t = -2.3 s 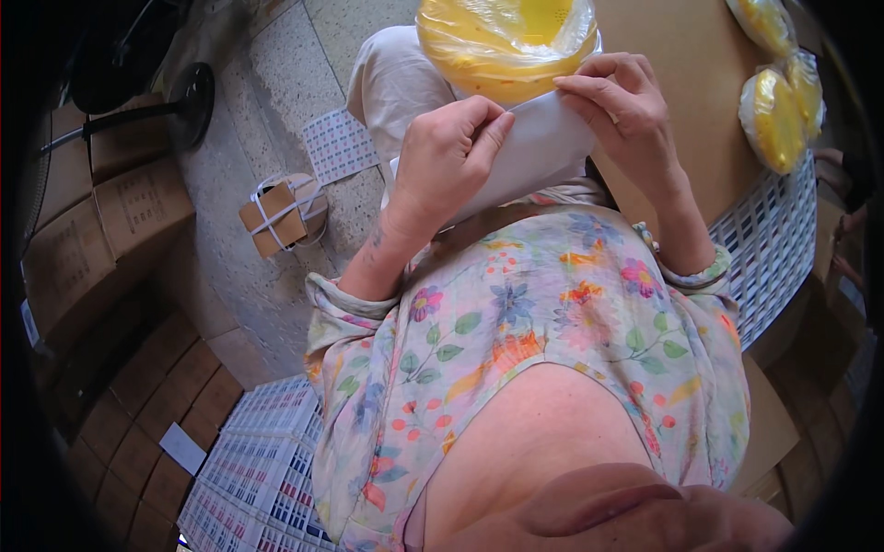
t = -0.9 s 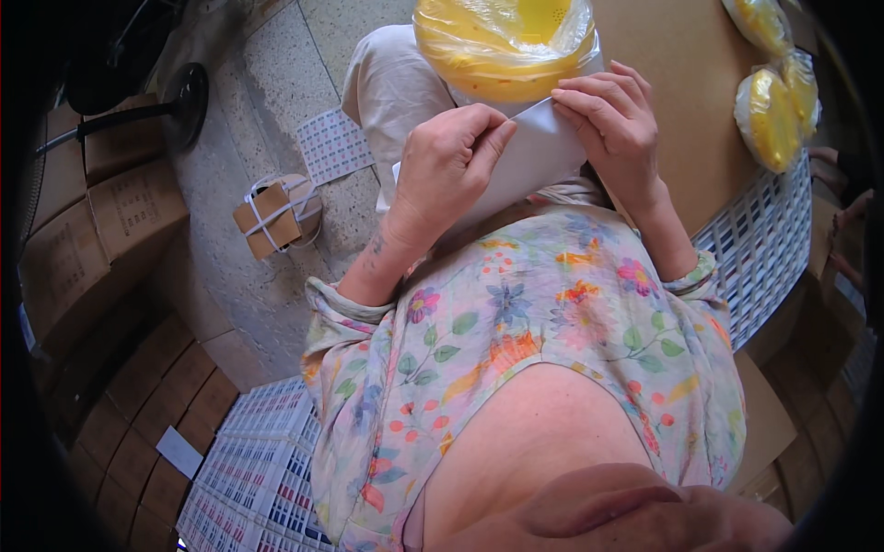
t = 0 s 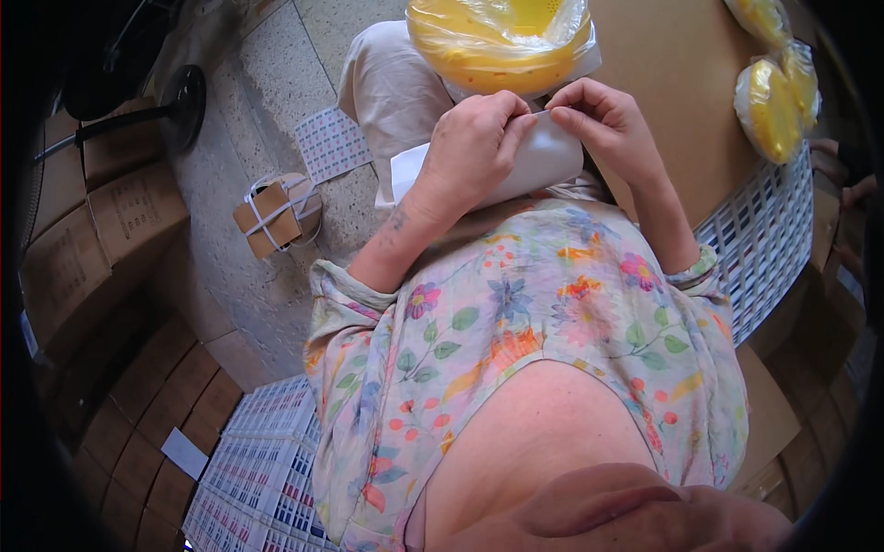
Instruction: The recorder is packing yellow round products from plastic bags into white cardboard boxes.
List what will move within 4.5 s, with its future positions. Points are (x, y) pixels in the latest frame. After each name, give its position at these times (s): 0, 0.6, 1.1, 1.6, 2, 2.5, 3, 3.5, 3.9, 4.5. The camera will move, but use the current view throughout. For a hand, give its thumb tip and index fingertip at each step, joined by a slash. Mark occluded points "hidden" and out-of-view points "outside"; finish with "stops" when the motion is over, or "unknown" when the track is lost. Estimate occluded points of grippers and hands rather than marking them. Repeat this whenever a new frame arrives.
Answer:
white sticker backing sheet: (522, 163) (522, 162) (522, 163) (520, 166) (516, 167) (500, 158) (505, 131) (430, 136) (443, 134) (436, 120)
bagged yellow round product: (499, 30) (499, 30) (499, 30) (499, 30) (499, 30) (499, 30) (489, 22) (499, 24) (518, 27) (520, 25)
small narrow sticker strip: hidden hidden hidden hidden hidden (523, 130) (526, 15) (531, 10) (562, 43) (554, 46)
left hand: (529, 120)/(519, 119) (526, 117)/(515, 116) (525, 120)/(518, 120) (523, 122)/(515, 120) (519, 121)/(513, 118) (499, 129)/(486, 118) (504, 106)/(492, 94) (540, 138)/(528, 127) (552, 139)/(540, 125) (541, 120)/(536, 107)
right hand: (554, 117)/(547, 107) (556, 111)/(549, 99) (559, 120)/(548, 108) (557, 125)/(546, 114) (553, 122)/(550, 105) (552, 124)/(554, 118) (551, 13)/(546, 11) (560, 4)/(556, 0) (585, 43)/(588, 42) (569, 45)/(575, 46)

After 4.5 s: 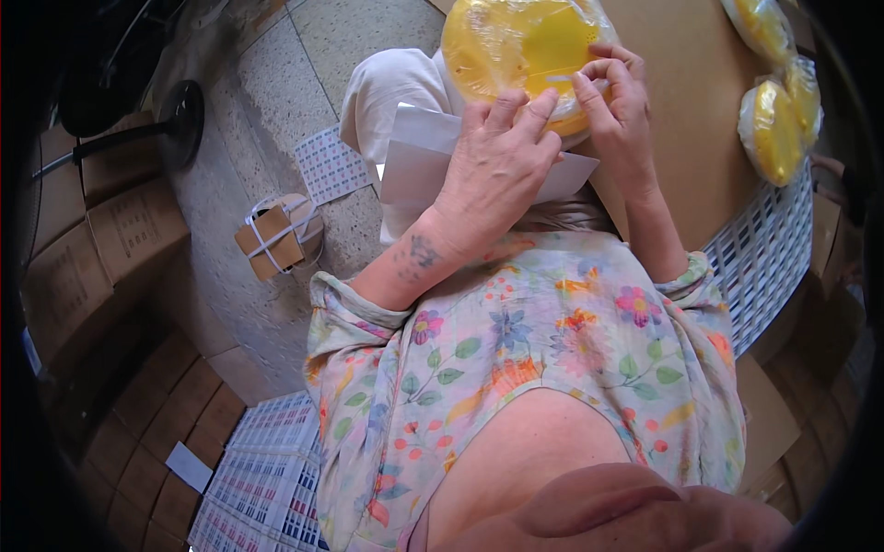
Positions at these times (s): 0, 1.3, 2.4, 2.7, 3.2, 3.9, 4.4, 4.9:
white sticker backing sheet: (439, 159) (442, 153) (437, 151) (448, 151) (458, 155) (431, 137) (538, 137) (462, 191)
bagged yellow round product: (528, 58) (525, 58) (507, 49) (564, 28) outside stops
bagged yellow round product: hidden hidden hidden hidden outside outside outside (545, 58)
left hand: (547, 159)/(543, 145) (543, 146)/(538, 131) (538, 150)/(525, 140) (555, 178)/(539, 164) (555, 189)/(547, 180) (537, 152)/(524, 142) (538, 126)/(518, 123) (551, 199)/(536, 196)
right hand: (578, 78)/(583, 77) (567, 80)/(577, 75) (564, 44)/(567, 28) (627, 23)/(602, 14) outside outside (743, 93)/(698, 68) (582, 54)/(592, 12)

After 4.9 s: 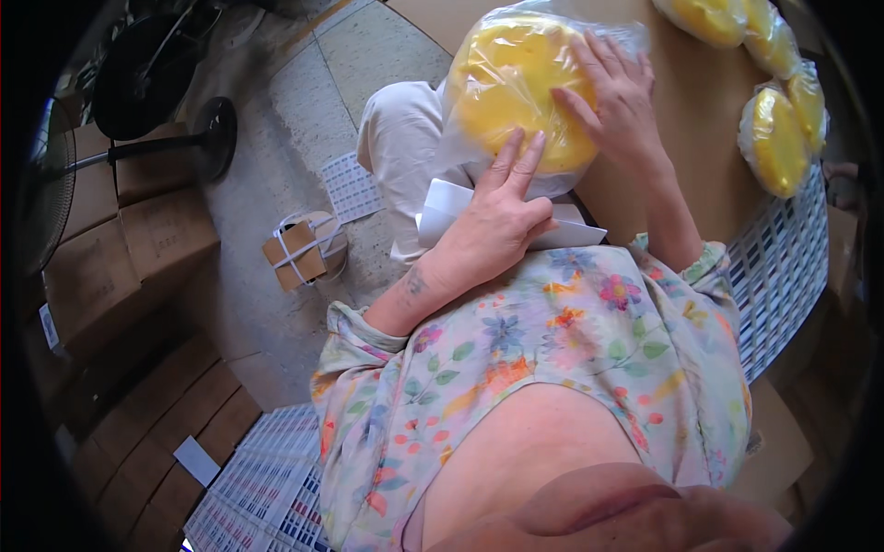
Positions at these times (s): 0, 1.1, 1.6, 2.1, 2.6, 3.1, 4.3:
white sticker backing sheet: (463, 214) (442, 188) (460, 170) (460, 158) (556, 172) (547, 192) (555, 166)
bagged yellow round product: (524, 91) (501, 110) (518, 81) (523, 71) (516, 73) stops
left hand: (544, 221)/(530, 218) (536, 200)/(529, 186) (555, 181)/(549, 167) (568, 159)/(552, 147) (550, 154)/(536, 141) (540, 155)/(528, 154) (545, 147)/(530, 138)
right hand: (573, 81)/(580, 39) (584, 167)/(567, 154) (610, 119)/(587, 87) (616, 106)/(582, 80) (609, 143)/(600, 103) (590, 140)/(580, 125) (585, 79)/(582, 74)

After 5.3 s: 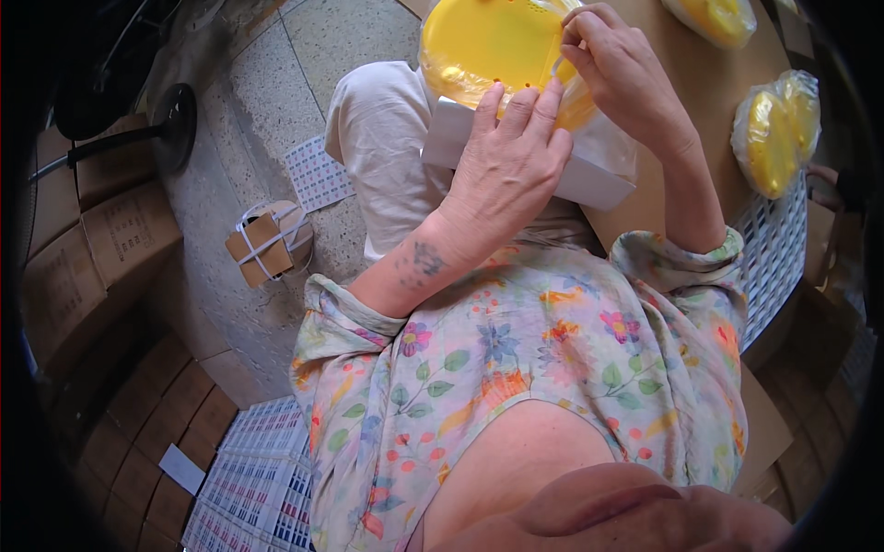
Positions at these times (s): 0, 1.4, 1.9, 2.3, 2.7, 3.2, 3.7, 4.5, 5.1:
white sticker backing sheet: (573, 168) (575, 170) (576, 169) (575, 169) (575, 171) (572, 171) (573, 178) (552, 234) (557, 239)
bagged yellow round product: (506, 58) (508, 54) (506, 53) (506, 52) (507, 54) (507, 55) (513, 56) outside outside
left hand: (552, 157)/(547, 143) (553, 151)/(544, 138) (552, 154)/(544, 135) (553, 152)/(546, 133) (552, 151)/(543, 133) (550, 147)/(541, 128) (544, 162)/(536, 151) (533, 236)/(531, 229) (540, 240)/(534, 233)
right hand: (576, 48)/(579, 37) (574, 43)/(576, 27) (569, 50)/(574, 31) (568, 52)/(573, 33) (568, 51)/(573, 34) (571, 45)/(574, 24) (555, 44)/(549, 9) (721, 71)/(752, 53) (777, 182)/(782, 175)

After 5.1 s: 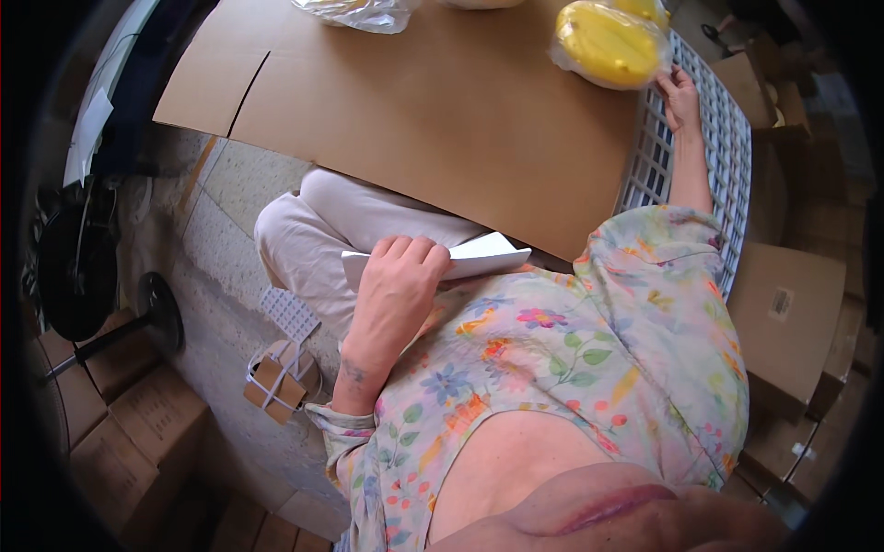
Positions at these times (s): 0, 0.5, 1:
bagged yellow round product: (608, 44) (590, 39) (579, 71)
right hand: (656, 69)/(657, 59) (634, 57)/(630, 50) (663, 18)/(654, 12)

